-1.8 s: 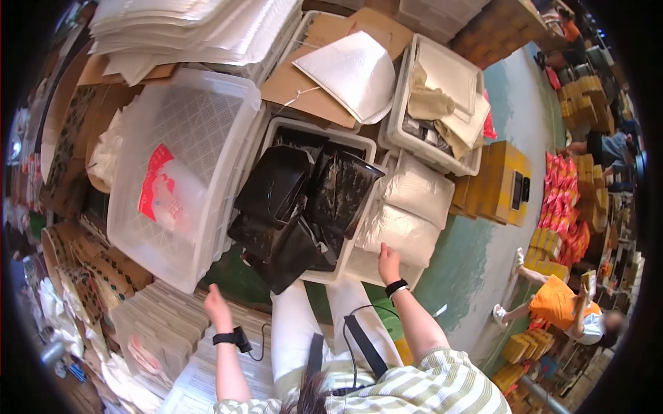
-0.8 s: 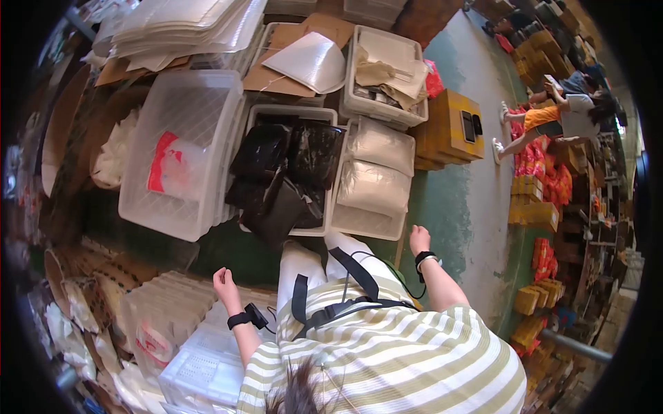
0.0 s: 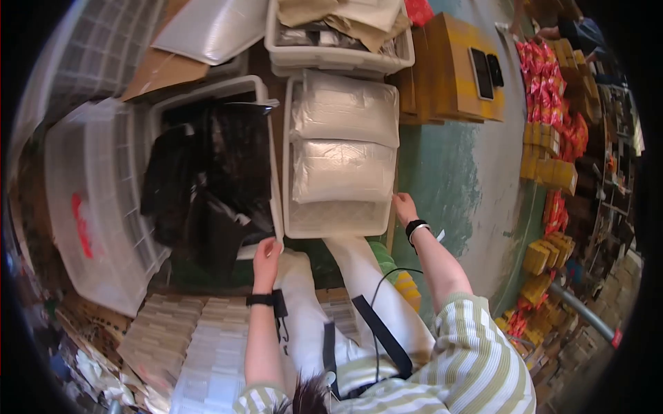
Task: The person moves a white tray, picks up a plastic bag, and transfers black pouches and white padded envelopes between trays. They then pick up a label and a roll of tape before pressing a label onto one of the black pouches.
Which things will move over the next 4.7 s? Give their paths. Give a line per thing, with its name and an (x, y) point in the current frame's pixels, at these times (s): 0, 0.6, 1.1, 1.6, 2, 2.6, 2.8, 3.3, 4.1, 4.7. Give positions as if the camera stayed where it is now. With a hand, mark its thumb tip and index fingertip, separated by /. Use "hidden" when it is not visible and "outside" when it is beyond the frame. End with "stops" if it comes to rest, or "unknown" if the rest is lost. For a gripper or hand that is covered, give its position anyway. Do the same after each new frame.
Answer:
white padded envelope: (343, 172) (342, 172) (343, 185) (339, 210) (339, 210) (301, 210) (244, 180) (243, 142) stops
white padded envelope: (346, 110) (346, 110) (346, 110) (346, 110) (346, 110) (346, 110) (346, 110) (346, 110) (347, 115) (343, 178)
left hand: (278, 244)/(274, 240) (312, 161)/(304, 169) (311, 186)/(306, 191) (306, 201)/(297, 206) (305, 195)/(304, 199) (254, 239)/(265, 229) (220, 234)/(233, 218) (260, 233)/(272, 232) (321, 95)/(304, 107) (311, 172)/(301, 182)
right hand: (392, 195)/(397, 195) (383, 159)/(386, 169) (382, 169)/(379, 178) (377, 212)/(372, 220) (379, 203)/(371, 208) (339, 168)/(339, 175) (235, 145)/(259, 137) (334, 158)/(336, 157) (384, 117)/(387, 130) (377, 189)/(376, 204)

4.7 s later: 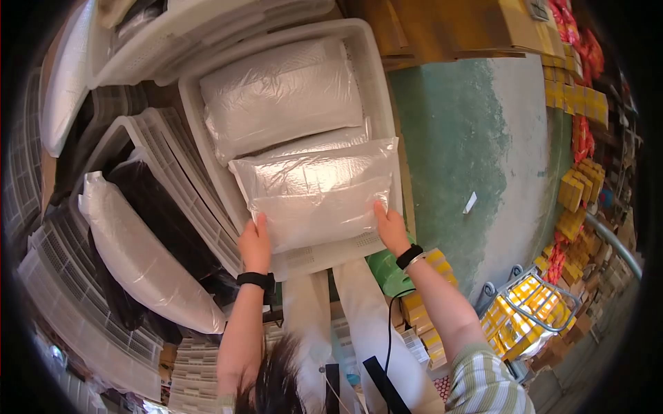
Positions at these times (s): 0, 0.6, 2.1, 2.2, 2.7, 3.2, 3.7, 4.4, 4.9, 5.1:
white padded envelope: (317, 197) (319, 191) (124, 288) stops
white plastic tray: (73, 326) (73, 326) (73, 326) (73, 326) (80, 336) (91, 314) (107, 358) (383, 240) (326, 223) (321, 195)
left hand: (262, 211)/(257, 225) (265, 192)/(255, 194) (170, 410)/(169, 401) outside (95, 392)/(93, 390) (85, 352)/(85, 352) (87, 383)/(86, 382) (248, 369)/(235, 361) (257, 319)/(251, 323) (254, 293)/(245, 297)
right hand: (375, 202)/(378, 218) (377, 168)/(365, 170) (186, 396)/(167, 374) (197, 408)/(201, 389) (110, 391)/(110, 379) (98, 375)/(95, 363) outside (540, 331)/(551, 296) (447, 249)/(451, 225) (433, 207)/(437, 186)

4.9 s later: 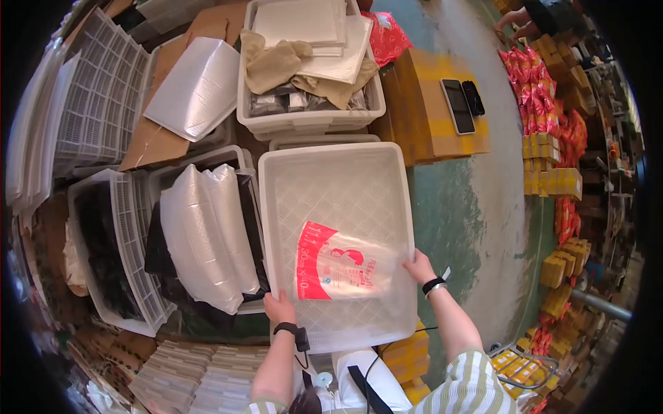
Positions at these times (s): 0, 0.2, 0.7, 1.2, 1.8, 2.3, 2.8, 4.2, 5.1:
white padded envelope: (195, 240) (195, 240) (195, 240) (195, 240) (195, 240) (195, 240) (195, 240) (209, 236) (348, 255)
white plastic tray: (338, 243) (337, 230) (329, 217) (330, 226) (329, 213) (330, 213) (333, 213) (327, 211) (327, 211)
left hand: (282, 291)/(274, 296) (284, 275)/(275, 278) (279, 264)/(272, 266) (282, 277)/(275, 279) (279, 261)/(272, 260) (281, 264)/(274, 262) (281, 262)/(275, 261) (181, 269)/(193, 273) (322, 275)/(326, 273)
right hand: (404, 262)/(408, 252) (400, 245)/(404, 235) (388, 246)/(396, 235) (390, 256)/(397, 245) (389, 239)/(395, 230) (389, 242)/(395, 235) (389, 246)/(397, 244) (197, 254)/(223, 232) (373, 259)/(382, 241)

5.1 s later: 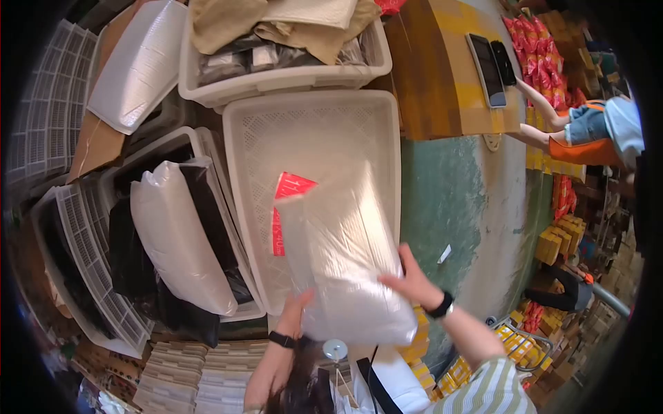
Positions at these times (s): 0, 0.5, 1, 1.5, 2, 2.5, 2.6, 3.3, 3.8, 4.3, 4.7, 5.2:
white padded envelope: (178, 240) (178, 240) (178, 240) (178, 240) (178, 240) (180, 243) (181, 243) (181, 241) (174, 231) (203, 265) (339, 266) (352, 225)
white padded envelope: (342, 259) (316, 157) (306, 148) (314, 148) stops
clear plastic bag with red print: (288, 202) (288, 202) (288, 202) (309, 223) (320, 283) (320, 182) (297, 198) (267, 41) stops
left hand: (311, 289)/(315, 281) (315, 192)/(323, 186) (330, 172)/(341, 170) (304, 226)/(274, 218) (303, 293)/(305, 278) (175, 289)/(175, 287) (172, 288)/(185, 284) (179, 290)/(185, 288) (142, 240)/(153, 243) (154, 253)/(164, 244) (297, 238)/(284, 233) (329, 228)/(319, 218)
right hand: (379, 279)/(388, 250) (331, 138)/(327, 118) (331, 152)/(327, 145) (337, 224)/(346, 211) (346, 305)/(343, 297) (348, 200)/(338, 189) (340, 204)/(317, 193) (225, 195)/(238, 187) (184, 269)/(209, 236) (222, 319)/(246, 287) (335, 303)/(345, 287) (343, 253)/(339, 253)

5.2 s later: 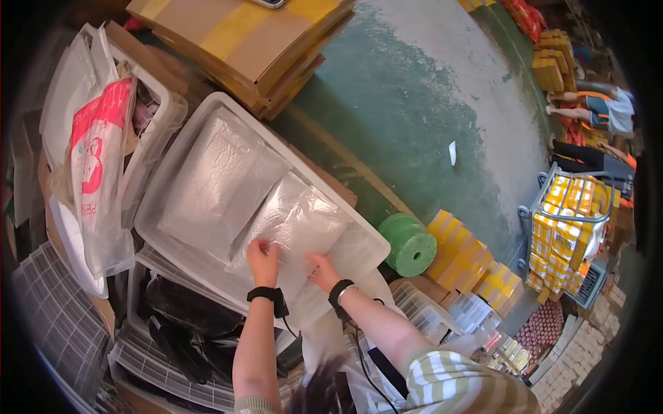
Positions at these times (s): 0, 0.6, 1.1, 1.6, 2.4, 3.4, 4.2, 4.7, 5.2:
white padded envelope: (293, 228) (276, 234) (267, 251) stops
left hand: (277, 244)/(265, 241) (249, 282)/(265, 268) (264, 328)/(268, 321) (269, 359)/(271, 354) outside unknown
right hand: (309, 253)/(314, 248) (313, 238)/(305, 247) (266, 281)/(268, 272) (190, 319)/(181, 290) (317, 354)/(324, 357) unknown

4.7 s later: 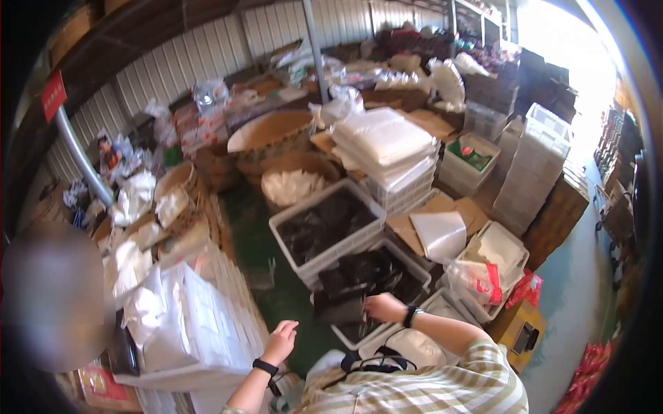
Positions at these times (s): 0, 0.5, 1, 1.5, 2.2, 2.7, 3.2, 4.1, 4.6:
black pouch: (352, 271) (352, 271) (352, 271) (366, 266) (366, 274) (368, 272) (366, 274) (369, 328) (365, 316)
left hand: (296, 331)/(297, 324) (295, 292)/(294, 289) (285, 270)/(282, 256) (298, 273)/(297, 269) (351, 254)/(351, 249) (365, 255)/(355, 254) (368, 254)/(356, 261) (365, 323)/(358, 325) (360, 312)/(350, 322)
right hand: (369, 314)/(366, 310) (436, 385)/(437, 384) (355, 285)/(362, 290) (359, 270)/(358, 281) (376, 263)/(381, 280) (379, 262)/(381, 274) (381, 260)/(383, 274) (386, 309)/(394, 311) (379, 305)/(389, 299)

